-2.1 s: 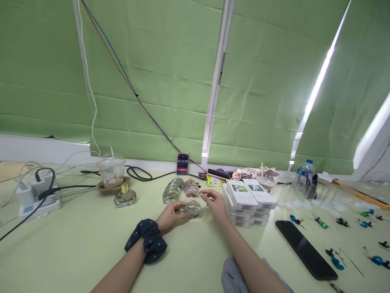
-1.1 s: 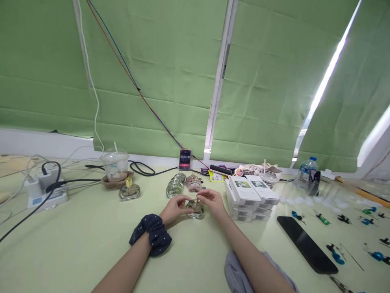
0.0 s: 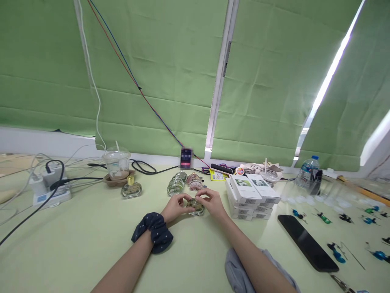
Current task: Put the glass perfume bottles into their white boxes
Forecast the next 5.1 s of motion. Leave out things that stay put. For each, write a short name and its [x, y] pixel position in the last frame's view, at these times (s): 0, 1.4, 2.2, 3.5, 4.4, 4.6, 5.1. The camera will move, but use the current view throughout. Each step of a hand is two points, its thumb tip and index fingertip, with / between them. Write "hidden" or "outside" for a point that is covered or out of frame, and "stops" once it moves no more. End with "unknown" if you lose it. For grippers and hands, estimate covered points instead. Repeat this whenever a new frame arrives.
yellow glass perfume bottle: [196, 208] [195, 208] [196, 207] [147, 182] [128, 194] [129, 192] [115, 191]
small gold spray cap: [196, 196] [209, 184] [197, 193] [142, 174] [128, 184] [130, 183] [118, 182]
left hand: [196, 210]/[192, 203] [196, 205]/[194, 180] [197, 210]/[198, 188] [148, 185]/[140, 178] [132, 195]/[123, 187] [136, 196]/[126, 183] [126, 194]/[116, 185]
right hand: [196, 198]/[197, 197] [207, 185]/[213, 186] [197, 196]/[202, 183] [201, 192]/[201, 192] [202, 193]/[201, 195] [201, 194]/[200, 198] [200, 196]/[201, 200]

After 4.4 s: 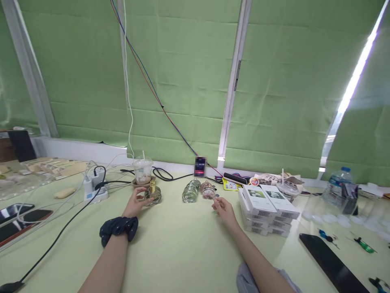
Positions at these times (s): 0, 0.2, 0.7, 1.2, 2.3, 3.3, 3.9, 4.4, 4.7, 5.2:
yellow glass perfume bottle: [152, 195] [152, 194] [142, 192] [145, 193] stops
small gold spray cap: [152, 186] [153, 186] [144, 184] stops
small silver spray cap: hidden hidden hidden hidden hidden [206, 206] [203, 205] [206, 202] [208, 201] [211, 198]
left hand: [155, 197]/[147, 189] [157, 198]/[150, 186] [150, 196]/[143, 187] [179, 189]/[172, 182] [192, 201]/[190, 193] [206, 201]/[208, 200] [206, 201]/[207, 200] [197, 196]/[200, 195] [191, 192]/[188, 188] [197, 200]/[195, 188]
right hand: [215, 199]/[214, 202] [214, 201]/[213, 205] [213, 202]/[214, 206] [218, 206]/[217, 205] [219, 201]/[217, 199] [207, 206]/[206, 205] [204, 212]/[206, 208] [204, 209]/[209, 208] [204, 208]/[207, 207] [209, 200]/[212, 199]

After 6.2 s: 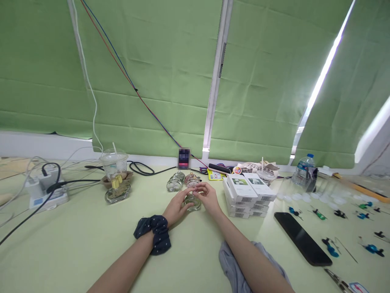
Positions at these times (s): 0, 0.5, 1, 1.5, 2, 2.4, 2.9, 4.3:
left hand: [193, 202]/[195, 190] [193, 202]/[196, 190] [192, 202]/[195, 191] [192, 202]/[195, 190] [192, 202]/[194, 191] [192, 203]/[194, 190] [192, 203]/[194, 190] [191, 190]/[189, 185]

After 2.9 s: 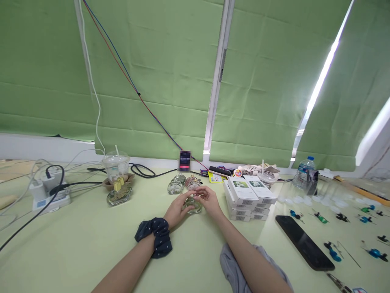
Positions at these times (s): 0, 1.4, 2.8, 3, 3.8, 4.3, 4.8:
green glass perfume bottle: [193, 205] [193, 205] [194, 205] [194, 205] [193, 205] [181, 207] [139, 202]
small silver spray cap: [194, 195] [189, 189] [194, 193] [194, 193] [194, 196] [182, 199] [139, 192]
left hand: [193, 206]/[195, 193] [193, 193]/[191, 188] [195, 207]/[197, 190] [195, 206]/[197, 191] [194, 206]/[196, 194] [181, 209]/[183, 196] [141, 202]/[137, 196]
right hand: [194, 198]/[197, 192] [196, 192]/[196, 188] [195, 194]/[194, 190] [195, 194]/[194, 190] [200, 190]/[197, 189] stops

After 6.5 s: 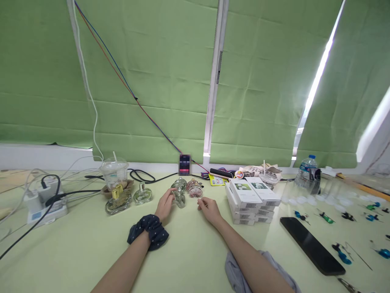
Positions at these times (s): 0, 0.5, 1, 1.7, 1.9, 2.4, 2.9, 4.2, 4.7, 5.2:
green glass perfume bottle: [179, 198] [182, 199] [183, 200] [183, 201] [182, 202] [181, 201] hidden [184, 201] [190, 204] [191, 207]
small silver spray cap: hidden hidden hidden [204, 191] [205, 193] [207, 191] [197, 202] [201, 202] [195, 192] [191, 195]
left hand: [173, 195]/[177, 191] [181, 203]/[178, 197] [178, 205]/[177, 198] [177, 207]/[177, 199] [177, 207]/[177, 199] [180, 202]/[179, 192] [199, 205]/[200, 200] [180, 194]/[179, 190] [191, 204]/[190, 190] [192, 206]/[194, 194]
right hand: [198, 199]/[197, 206] [199, 203]/[197, 207] [208, 202]/[207, 189] [206, 196]/[202, 192] [206, 194]/[206, 195] [208, 186]/[209, 192] [197, 194]/[200, 202] [198, 196]/[199, 202] [196, 193]/[199, 190] [193, 198]/[193, 190]

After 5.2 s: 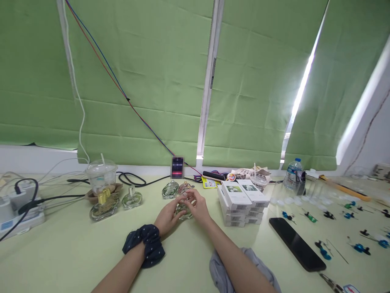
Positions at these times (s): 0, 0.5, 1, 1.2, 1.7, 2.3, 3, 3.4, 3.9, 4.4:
right hand: [185, 202]/[185, 193] [185, 202]/[186, 195] [185, 203]/[185, 198] [185, 203]/[186, 198] [185, 204]/[184, 198] [184, 204]/[184, 198] [180, 207]/[178, 202] [183, 201]/[180, 196] [188, 196]/[185, 188] [187, 200]/[186, 193]

